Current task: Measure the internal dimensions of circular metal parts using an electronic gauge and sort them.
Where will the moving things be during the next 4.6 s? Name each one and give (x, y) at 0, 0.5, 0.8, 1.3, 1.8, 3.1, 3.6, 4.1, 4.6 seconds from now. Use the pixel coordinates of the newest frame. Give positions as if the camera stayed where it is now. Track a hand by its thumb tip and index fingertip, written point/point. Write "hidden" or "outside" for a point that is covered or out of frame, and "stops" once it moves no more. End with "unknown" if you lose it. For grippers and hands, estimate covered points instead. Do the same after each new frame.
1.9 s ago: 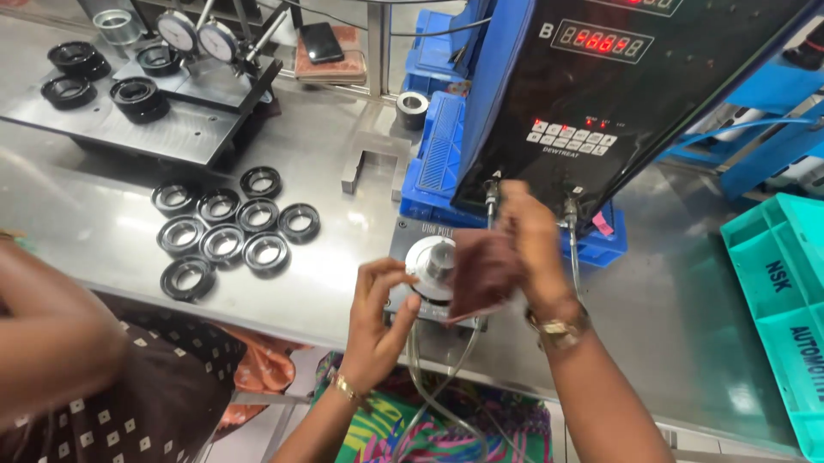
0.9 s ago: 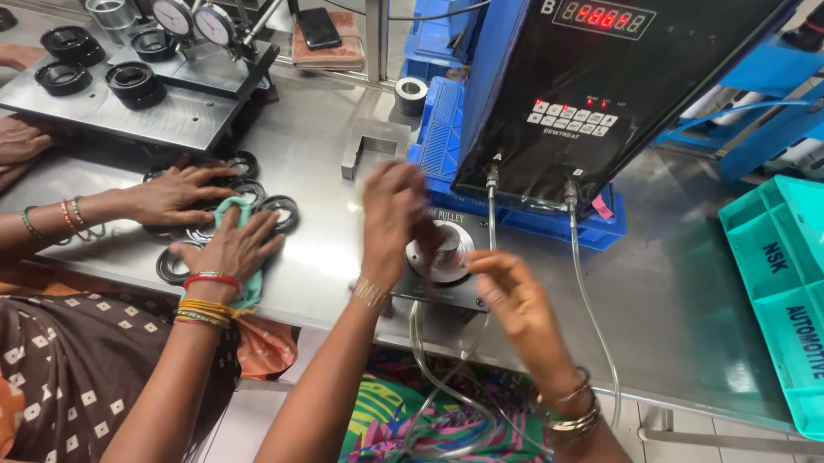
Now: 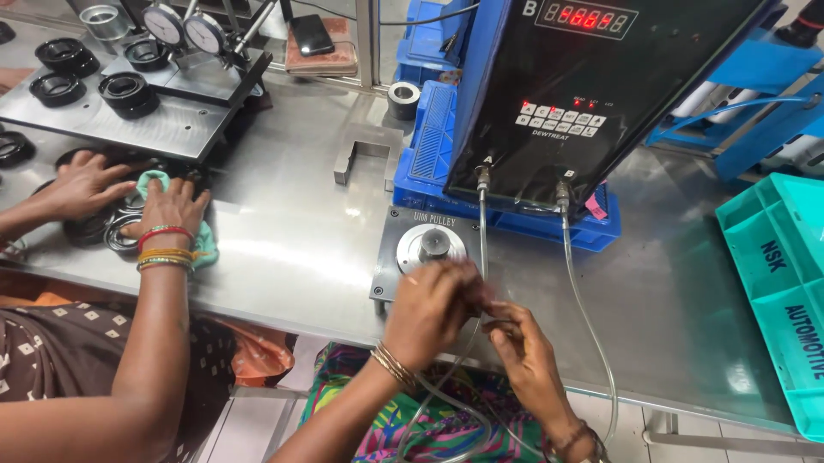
brown cleaning cloth: (474, 291) (435, 200) (426, 225) (370, 300) (515, 313) (403, 289) (441, 290) (451, 288) (431, 222)
square metal gauge fixture: (430, 257) (430, 257) (430, 257) (426, 257) (428, 241) (399, 247) (403, 249) stops
left hand: (456, 297)/(462, 262) (428, 191)/(431, 178) (417, 228)/(411, 205) (424, 320)/(397, 279) (458, 299)/(448, 264) (359, 241)/(369, 245) (354, 242)/(367, 248) (341, 239)/(362, 248) (348, 237)/(366, 248)
right hand: (494, 330)/(494, 309) (489, 337)/(489, 325) (486, 326)/(492, 305) (473, 318)/(477, 311) (519, 321)/(528, 286) (416, 276)/(408, 265) (397, 306)/(389, 284) (426, 310)/(406, 293) (439, 220)/(428, 212)

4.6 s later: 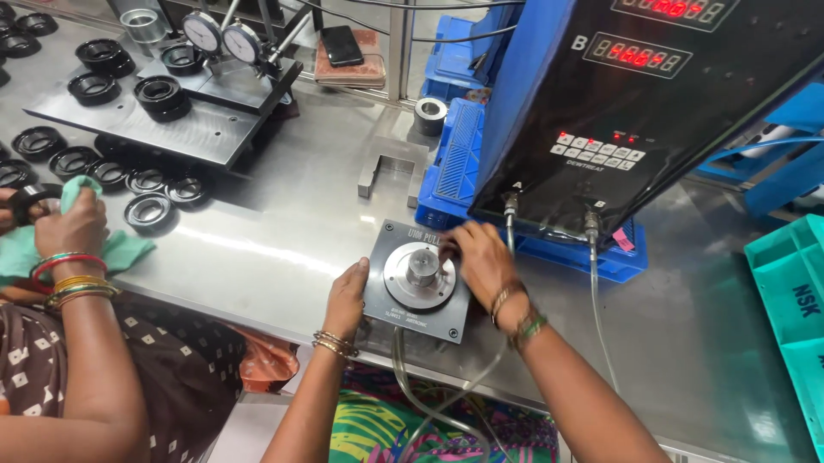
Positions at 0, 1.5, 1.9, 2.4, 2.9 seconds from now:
brown cleaning cloth: (449, 250) (463, 180) (458, 202) (458, 202) hidden
left hand: (363, 259)/(380, 269) (481, 217)/(476, 208) (510, 408)/(516, 378) (585, 454)/(596, 422) (511, 389)/(524, 365)
right hand: (458, 248)/(447, 240) (727, 411)/(733, 403) (683, 397)/(684, 408) (677, 382)/(682, 392) (680, 377)/(678, 391)

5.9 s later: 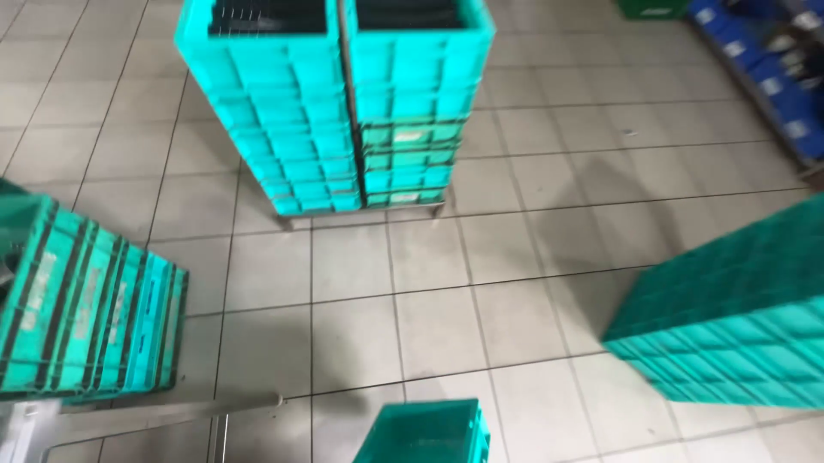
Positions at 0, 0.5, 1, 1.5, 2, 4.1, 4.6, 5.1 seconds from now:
empty teal crate: hidden hidden (356, 137) (756, 22) outside outside outside hidden
empty teal crate: hidden (573, 389) outside outside outside (714, 110) (714, 110) hidden

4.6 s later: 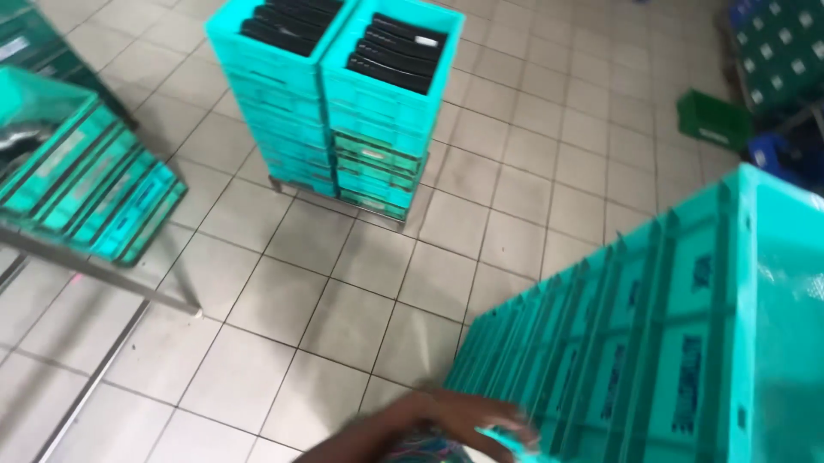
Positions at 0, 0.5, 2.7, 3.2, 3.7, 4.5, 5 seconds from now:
teal crate of black rings: (281, 28) (281, 28) (268, 86) (170, 170) (49, 300) outside outside
left hand: (505, 457)/(531, 435) (368, 311)/(378, 311) (269, 178)/(279, 199) (146, 278)/(177, 289) (238, 387)/(254, 412) outside (196, 160)/(180, 149)

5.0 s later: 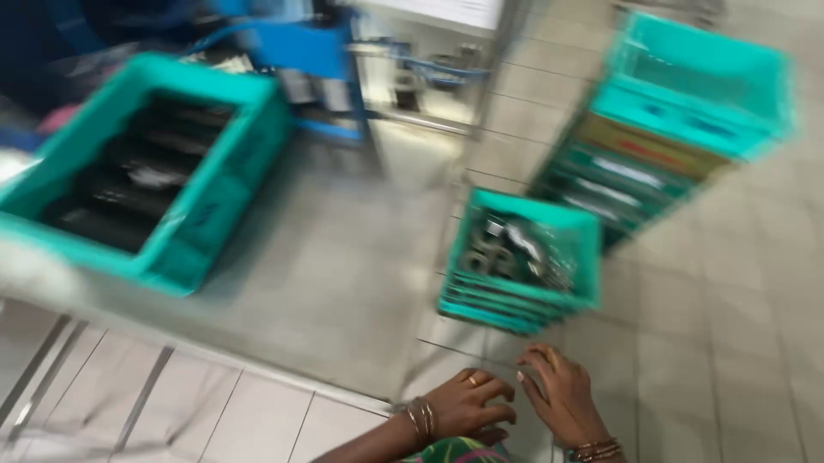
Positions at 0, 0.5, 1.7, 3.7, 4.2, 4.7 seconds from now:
teal crate of black rings with white tag: hidden outside outside (456, 404) (304, 303) (287, 181)
left hand: (499, 434)/(507, 416) outside outside (298, 430)/(304, 427) (183, 407)/(198, 403) (219, 280)/(229, 306)
right hand: (524, 375)/(525, 357) outside outside (622, 408)/(611, 384) (409, 224)/(403, 199) (338, 140)/(334, 127)

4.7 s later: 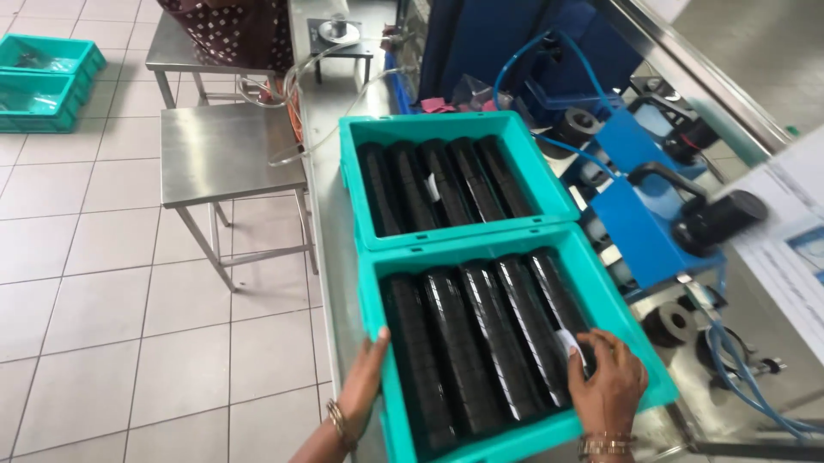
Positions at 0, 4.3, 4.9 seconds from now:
left hand: (375, 332)/(357, 341) (361, 7)/(361, 9) (272, 87)/(280, 89)

